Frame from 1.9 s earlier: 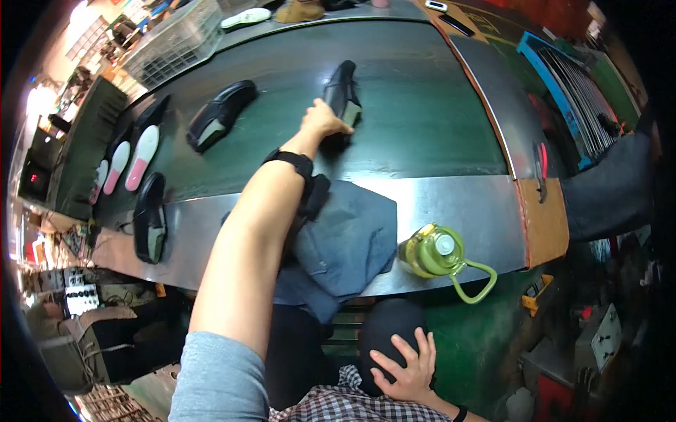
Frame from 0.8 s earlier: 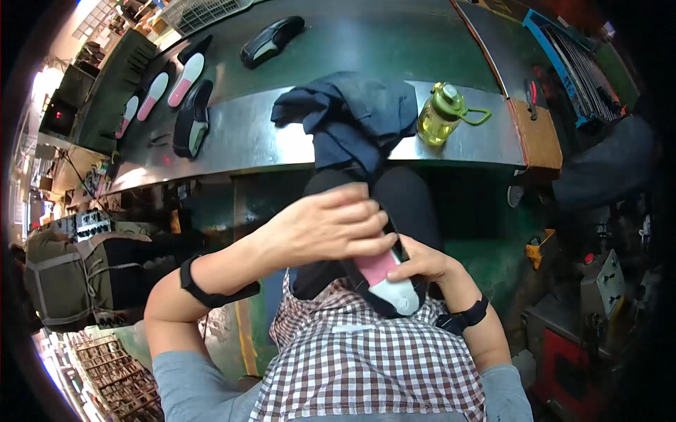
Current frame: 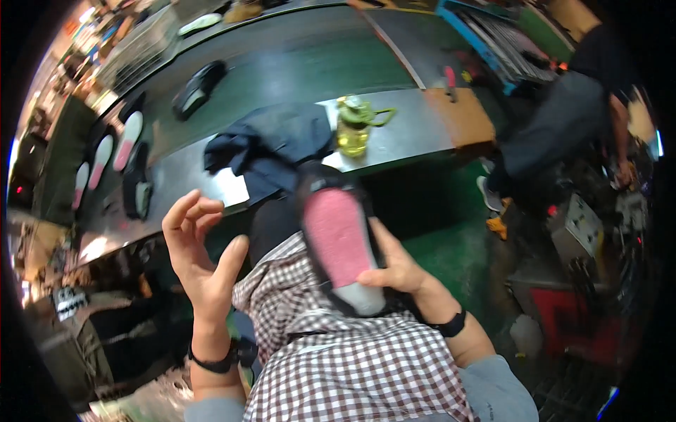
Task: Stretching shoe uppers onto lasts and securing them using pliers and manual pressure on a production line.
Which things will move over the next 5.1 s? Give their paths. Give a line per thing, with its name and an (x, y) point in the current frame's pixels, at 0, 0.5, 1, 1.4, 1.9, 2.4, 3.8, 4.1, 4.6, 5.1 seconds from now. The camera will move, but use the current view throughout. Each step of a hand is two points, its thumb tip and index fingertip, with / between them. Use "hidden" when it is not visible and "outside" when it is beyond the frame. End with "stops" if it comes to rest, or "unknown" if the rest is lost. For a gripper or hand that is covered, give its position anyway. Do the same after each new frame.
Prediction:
black shoe on last with pink and white insole: (340, 241) (294, 248) (310, 232) (287, 259) (288, 232) (269, 229) (303, 248) (304, 250) (295, 254) (297, 253)
red-handled lasting pliers: (450, 82) (450, 82) (450, 82) (450, 82) (457, 107) (283, 272) (307, 241) (304, 238) (406, 165) (321, 242)
left hand: (249, 240)/(197, 192) (302, 247)/(291, 231) (317, 233)/(288, 202) (283, 265)/(257, 248) (290, 235)/(248, 194) (269, 229)/(296, 219) (300, 229)/(277, 189) (304, 239)/(277, 193) (301, 242)/(266, 203) (278, 215)/(281, 204)
right hand: (356, 282)/(351, 214) (375, 169)/(374, 168) (474, 96)/(480, 90) (441, 95)/(449, 88) (460, 133)/(454, 118) (286, 244)/(273, 233) (364, 287)/(327, 257) (350, 283)/(321, 257) (401, 212)/(384, 190) (351, 284)/(330, 265)

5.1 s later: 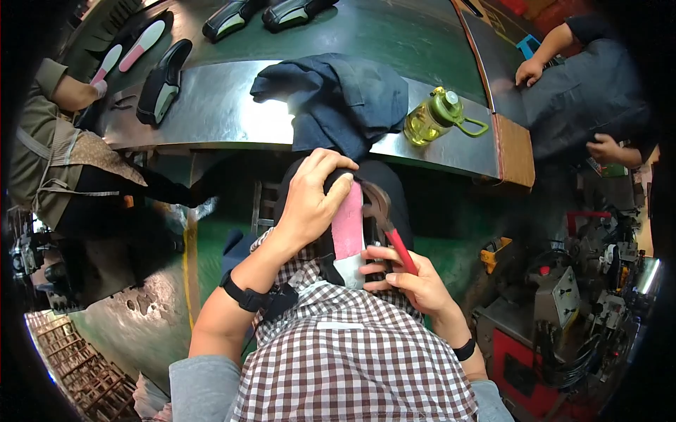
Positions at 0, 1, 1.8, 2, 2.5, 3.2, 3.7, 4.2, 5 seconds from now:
black shoe on last with pink and white insole: (346, 227) (349, 217) (346, 207) (343, 209) (349, 232) (338, 218) (341, 215) (343, 224) (332, 210)
red-handled lasting pliers: (388, 228) (382, 207) (386, 216) (392, 244) (412, 294) (400, 255) (390, 257) (395, 270) (383, 240)
left hand: (342, 178)/(348, 167) (347, 200)/(341, 147) (358, 209)/(325, 141) (358, 235)/(317, 156) (373, 272)/(315, 182) (356, 244)/(312, 169) (358, 246)/(318, 162) (368, 266)/(306, 178) (348, 238)/(326, 169)
right hand: (388, 277)/(370, 249) (410, 274)/(378, 228) (392, 255)/(389, 269) (384, 280)/(385, 289) (383, 315)/(389, 307) (412, 297)/(387, 299) (380, 282)/(373, 288) (374, 288)/(374, 283) (381, 261)/(374, 271)

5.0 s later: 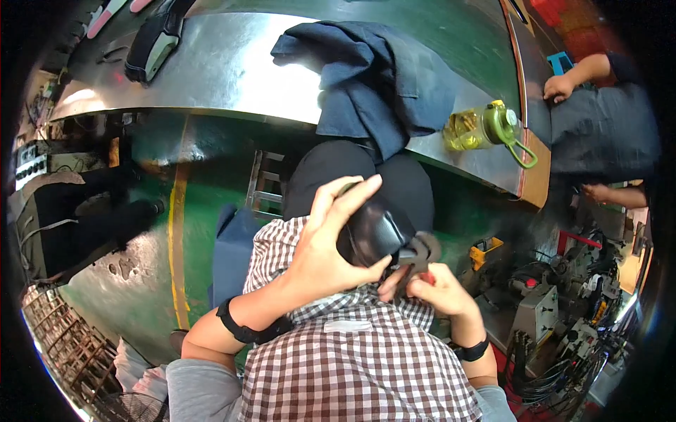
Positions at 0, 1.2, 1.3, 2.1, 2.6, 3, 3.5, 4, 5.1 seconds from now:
black shoe on last with pink and white insole: (374, 232) (350, 242) (352, 243) (557, 175) (545, 149) (545, 149) (545, 149) hidden hidden
black shoe on last with pink and white insole: outside outside outside outside outside outside (464, 36) (369, 263) (368, 244)
red-handled lasting pliers: (416, 264) (401, 239) (407, 238) (571, 186) (527, 168) (509, 227) (533, 245) (392, 243) (401, 239)
green water bottle with loop strap: (480, 127) (480, 127) (480, 127) (480, 127) (480, 127) (480, 127) (480, 127) (480, 127) (497, 130)
left hand: (380, 258)/(373, 178) (324, 279)/(307, 224) (332, 283)/(315, 227) (347, 235)/(353, 226) outside (379, 5)/outside outside/(349, 31) (351, 287)/(334, 245) (540, 91)/(521, 98)
right hand: (409, 284)/(396, 289) (392, 271)/(404, 269) (394, 271)/(406, 271) (573, 181)/(576, 174) (522, 166)/(519, 167) (506, 228)/(504, 225) (496, 249)/(520, 237) (367, 278)/(385, 265) (378, 267)/(393, 259)

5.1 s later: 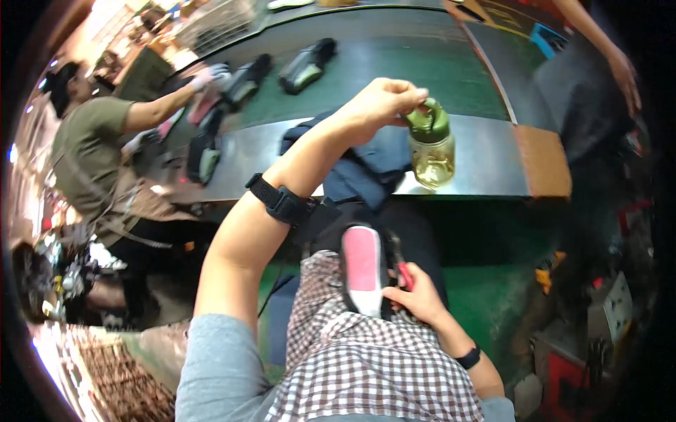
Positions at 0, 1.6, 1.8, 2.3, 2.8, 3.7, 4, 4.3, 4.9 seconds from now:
red-handled lasting pliers: (400, 264) (400, 258) (411, 272) (401, 265) (416, 212) (430, 248) (413, 275) (411, 279) (407, 283)
green water bottle with loop strap: (431, 145) (268, 133) stops
left hand: (428, 93)/(425, 109) (372, 278)/(349, 229) (357, 300)/(348, 244) (357, 298)/(344, 243) (373, 242)/(373, 201) (379, 232)/(383, 212) (374, 235)/(383, 218) (383, 250)/(384, 216) (385, 285)/(372, 209)
right hand: (382, 289)/(400, 283) (380, 283)/(405, 274) (400, 290)/(412, 278) (397, 286)/(408, 273) (389, 252)/(403, 225) (436, 294)/(418, 263) (433, 323)/(404, 293) (427, 325)/(400, 295) (406, 304)/(412, 302)

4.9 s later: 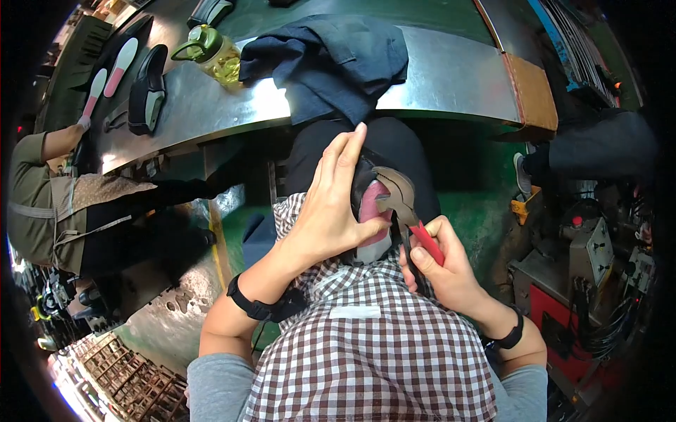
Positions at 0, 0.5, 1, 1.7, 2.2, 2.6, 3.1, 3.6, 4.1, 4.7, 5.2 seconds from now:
black shoe on last with pink and white insole: (372, 209) (366, 200) (367, 189) (356, 240) (353, 264) (345, 221) (348, 208) (351, 202) (351, 219) (355, 245) (354, 235)
red-handled lasting pliers: (411, 219) (398, 222) (401, 223) (450, 254) (454, 233) (450, 262) (410, 235) (405, 230) (405, 258) (426, 287) (423, 275)
left hand: (382, 223)/(362, 127) (367, 217)/(337, 128) (374, 216)/(328, 132) (368, 271)/(308, 188) (367, 286)/(313, 223) (368, 250)/(325, 185) (350, 211)/(337, 157) (359, 212)/(334, 144) (361, 245)/(323, 168) (374, 279)/(307, 200) (372, 269)/(304, 194)
right hand: (412, 247)/(418, 243) (392, 241)/(401, 236) (389, 238)/(401, 234) (439, 279)/(423, 261) (445, 276)/(429, 248) (452, 304)/(419, 286) (414, 273)/(392, 257) (401, 267)/(387, 253) (394, 290)/(401, 276) (392, 293)/(396, 276) (384, 278)/(395, 267)

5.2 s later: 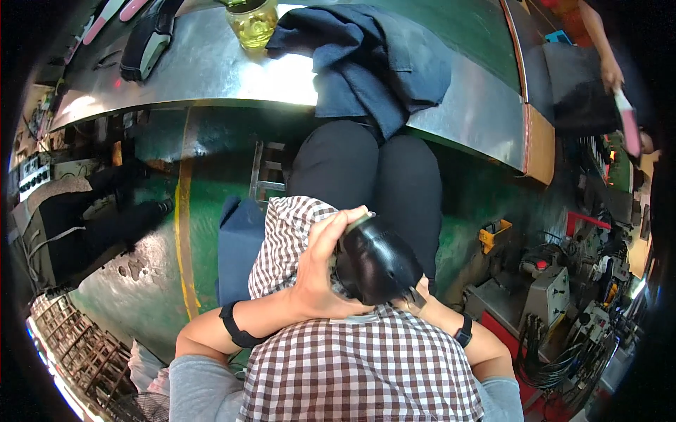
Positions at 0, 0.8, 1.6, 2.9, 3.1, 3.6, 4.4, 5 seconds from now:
black shoe on last with pink and white insole: (378, 262) (376, 235) (416, 211) (552, 185) (549, 194) (485, 282) (427, 192) (434, 195)
red-handled lasting pliers: (414, 299) (428, 258) (457, 195) (564, 204) (559, 209) (472, 247) (455, 264) (445, 252)
left hand: (380, 293)/(342, 212) (368, 253)/(396, 222) (438, 160)/(447, 141) (578, 191)/(583, 149) (572, 212)/(575, 152) (455, 311)/(522, 196) (437, 226)/(381, 85) (425, 230)/(414, 103)
right hand: (375, 296)/(388, 287) (417, 285)/(408, 281) (435, 220)/(447, 225) (549, 202)/(552, 206) (544, 209)/(548, 212) (452, 278)/(467, 271) (450, 305)/(435, 289) (432, 272)/(420, 262)

